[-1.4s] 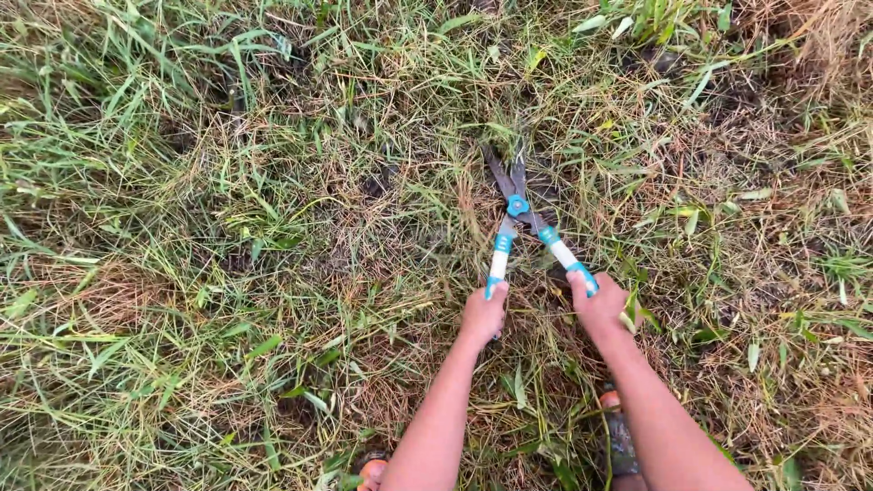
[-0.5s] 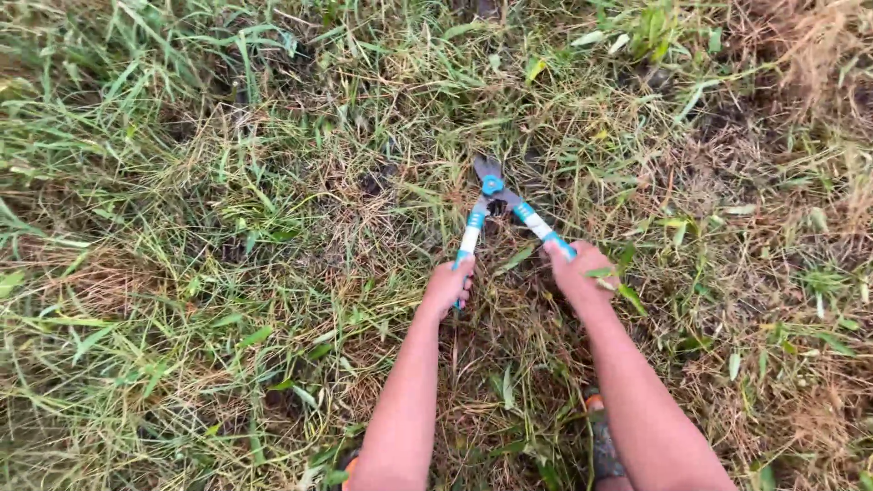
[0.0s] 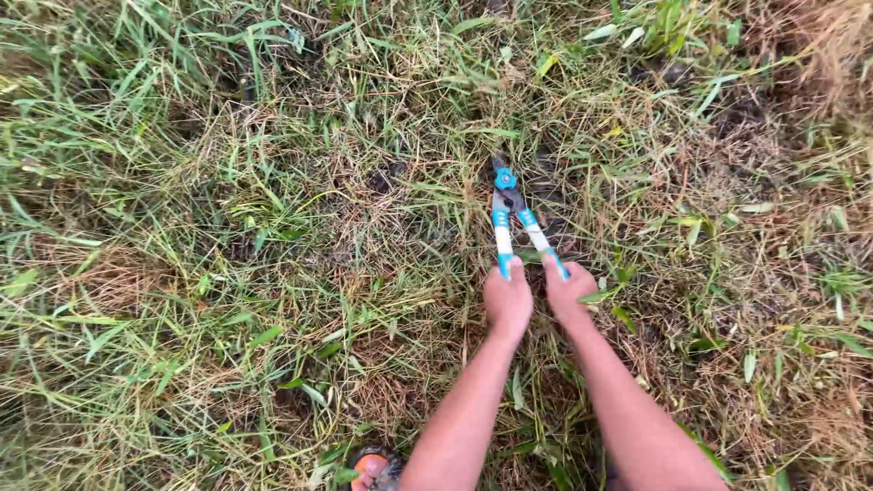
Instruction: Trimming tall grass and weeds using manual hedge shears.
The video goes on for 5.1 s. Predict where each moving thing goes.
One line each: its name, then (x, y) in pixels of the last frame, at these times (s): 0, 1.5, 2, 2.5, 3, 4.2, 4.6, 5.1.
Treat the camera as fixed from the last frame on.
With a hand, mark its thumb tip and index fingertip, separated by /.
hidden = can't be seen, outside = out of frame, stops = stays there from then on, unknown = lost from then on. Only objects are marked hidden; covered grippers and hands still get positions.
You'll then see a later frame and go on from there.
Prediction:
teal and white hedge shears: (507, 191) (520, 145) (518, 237) (586, 224) (589, 222) (593, 170) (566, 187) (585, 126)
left hand: (515, 263)/(515, 282) (487, 229)/(482, 248) (447, 266)/(440, 275) (513, 260)/(500, 266) (551, 281)/(537, 295) (558, 232)/(549, 255) (511, 238)/(495, 263) (545, 172)/(529, 195)
right hand: (547, 261)/(556, 277) (561, 238)/(572, 252) (539, 332)/(544, 346) (605, 309)/(602, 322) (589, 302)/(587, 317) (602, 250)/(604, 267) (616, 264)/(628, 277) (623, 193)/(628, 209)

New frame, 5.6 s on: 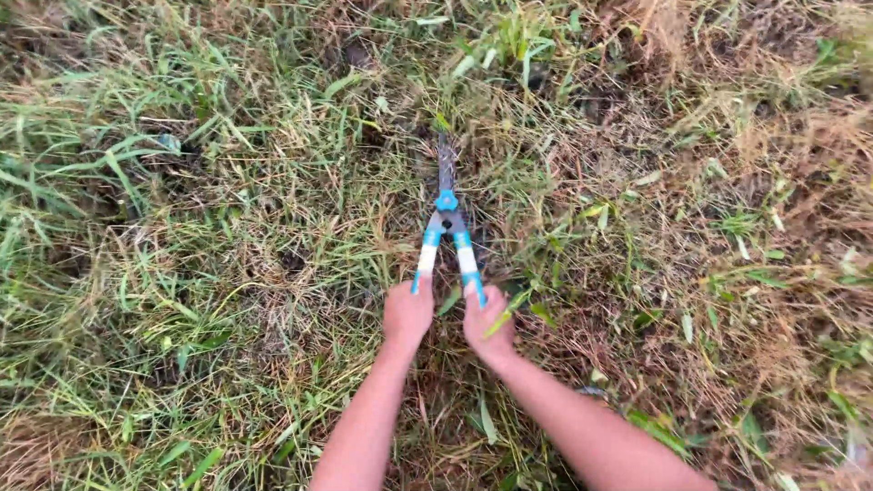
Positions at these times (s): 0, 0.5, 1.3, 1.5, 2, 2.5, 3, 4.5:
teal and white hedge shears: (447, 213) (468, 300) (510, 261) (468, 279) (257, 409) outside outside outside
left hand: (422, 276)/(419, 298) (413, 360)/(401, 373) (495, 335)/(494, 346) (477, 373)/(474, 394) outside outside outside outside
right hand: (468, 292)/(476, 301) (533, 372)/(540, 374) (540, 345)/(545, 351) (522, 365)/(527, 372) outside outside outside outside

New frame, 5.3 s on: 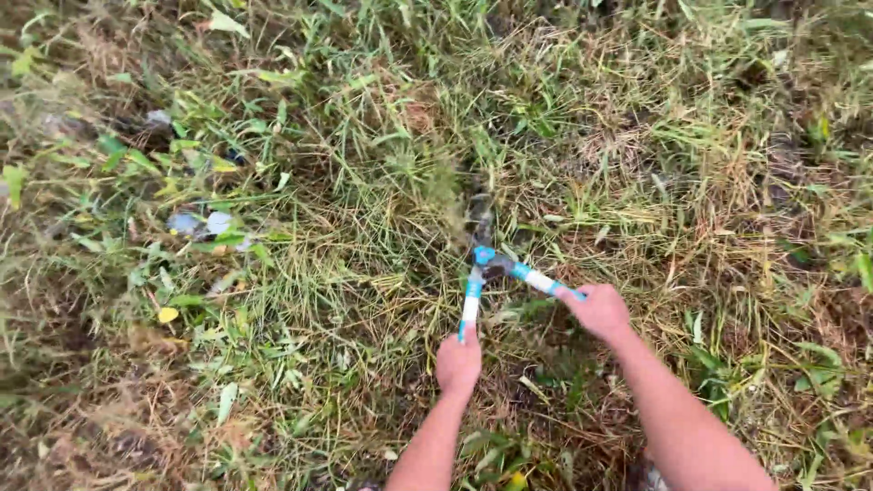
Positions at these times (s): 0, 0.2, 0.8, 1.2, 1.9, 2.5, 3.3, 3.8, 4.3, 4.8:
teal and white hedge shears: (488, 263) (483, 257) (457, 203) (450, 197) (419, 146) (443, 148) (331, 300) (392, 235) (520, 245) (495, 189)
left hand: (468, 326)/(467, 348) (455, 316)/(452, 341) (457, 261)/(456, 282) (425, 254)/(427, 277) (415, 193)/(417, 218) (418, 202)/(420, 222) (391, 332)/(412, 314) (414, 301)/(430, 314) (476, 302)/(462, 320) (477, 245)/(472, 269)
right hand: (558, 294)/(572, 305) (559, 273)/(572, 275) (491, 253)/(505, 267) (516, 231)/(526, 237) (461, 181)/(470, 201) (501, 185)/(505, 195) (399, 316)/(413, 300) (459, 274)/(464, 270) (605, 271)/(614, 287) (554, 226)/(569, 234)

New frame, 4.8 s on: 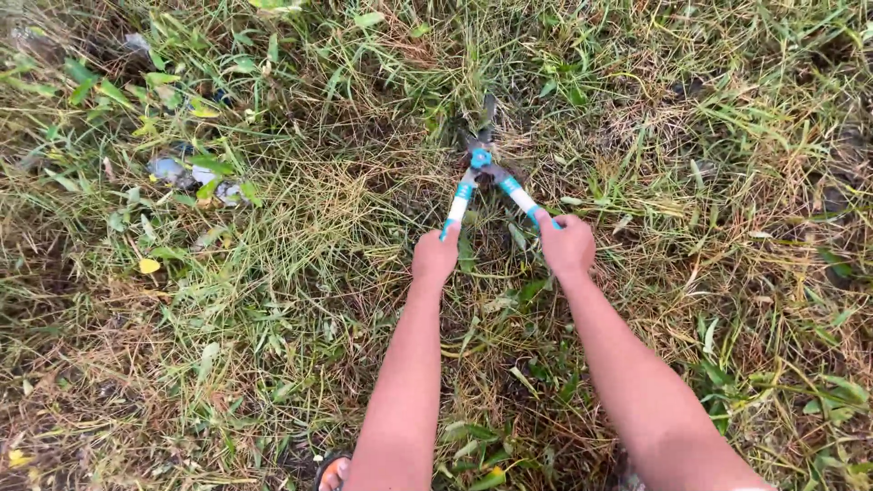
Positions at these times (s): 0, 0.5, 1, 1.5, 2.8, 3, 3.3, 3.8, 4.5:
teal and white hedge shears: (483, 168) (483, 171) (497, 163) (475, 136) (304, 295) (337, 254) (377, 249) (389, 281) (335, 288)
left hand: (456, 224)/(449, 249) (474, 235)/(470, 251) (459, 227)/(448, 247) (437, 188)/(424, 211) (358, 340)/(381, 335) (369, 319)/(392, 335) (374, 329)/(382, 350) (413, 352)/(426, 369) (367, 346)/(378, 366)
right hand: (539, 214)/(555, 225) (529, 220)/(539, 229) (572, 207)/(582, 217) (542, 181)/(552, 192) (369, 338)/(378, 312) (406, 299)/(415, 285) (461, 251)/(472, 242) (465, 272)/(484, 262) (387, 331)/(407, 323)

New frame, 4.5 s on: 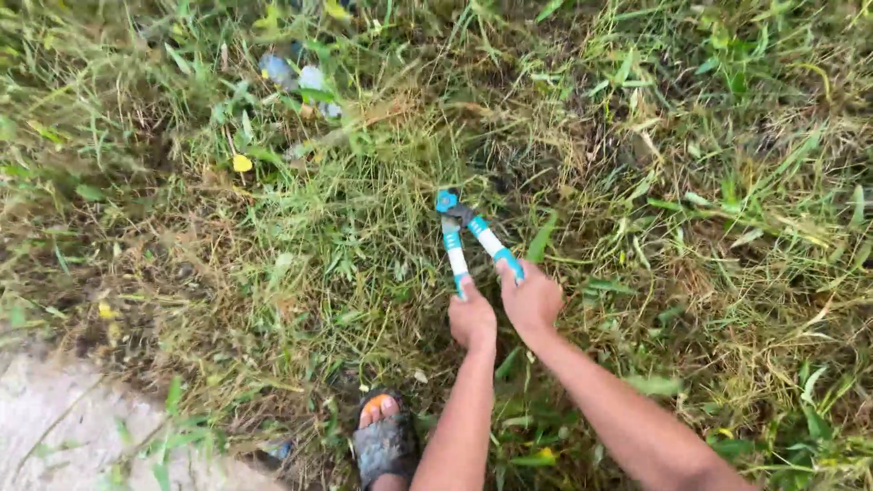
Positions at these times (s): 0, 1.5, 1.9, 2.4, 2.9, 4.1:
teal and white hedge shears: (453, 214) (435, 172) (268, 231) (451, 158) (515, 105) (556, 74)
left hand: (467, 278)/(469, 301) (450, 236)/(460, 258) (345, 270)/(377, 260) (457, 241)/(466, 263) (479, 169)/(469, 200) (500, 121)/(482, 147)
right hand: (503, 264)/(519, 263) (494, 211)/(503, 213) (345, 272)/(359, 249) (531, 197)/(544, 189) (595, 156)/(601, 164) (630, 133)/(633, 137)

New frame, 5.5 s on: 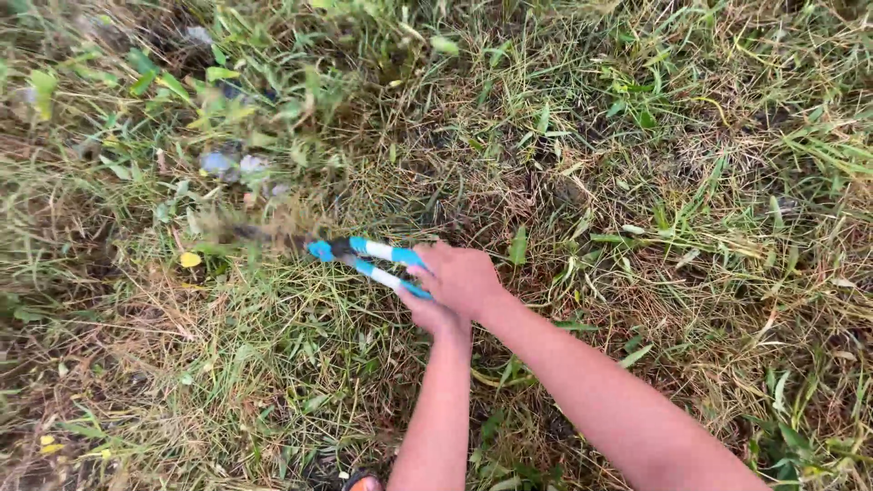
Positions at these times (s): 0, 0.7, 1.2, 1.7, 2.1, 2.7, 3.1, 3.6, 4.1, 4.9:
teal and white hedge shears: (334, 252) (553, 234) (503, 192) (492, 190) (494, 188) (502, 186) (503, 185) (503, 188) (500, 197) (480, 34)
left hand: (397, 288)/(419, 272) (518, 256)/(537, 267) (467, 107)/(458, 141) (473, 129)/(433, 128) (488, 133)/(449, 124) (472, 138)/(459, 108) (467, 129)/(472, 123) (466, 132)/(473, 129) (437, 131)/(464, 143) (500, 199)/(471, 153)
right hand: (412, 272)/(418, 257) (597, 247)/(616, 217) (543, 130)/(559, 136) (527, 136)/(547, 132) (541, 131)/(564, 134) (551, 123)/(574, 125) (557, 125)/(581, 126) (557, 128)/(579, 132) (547, 146)/(567, 151) (587, 131)/(581, 140)

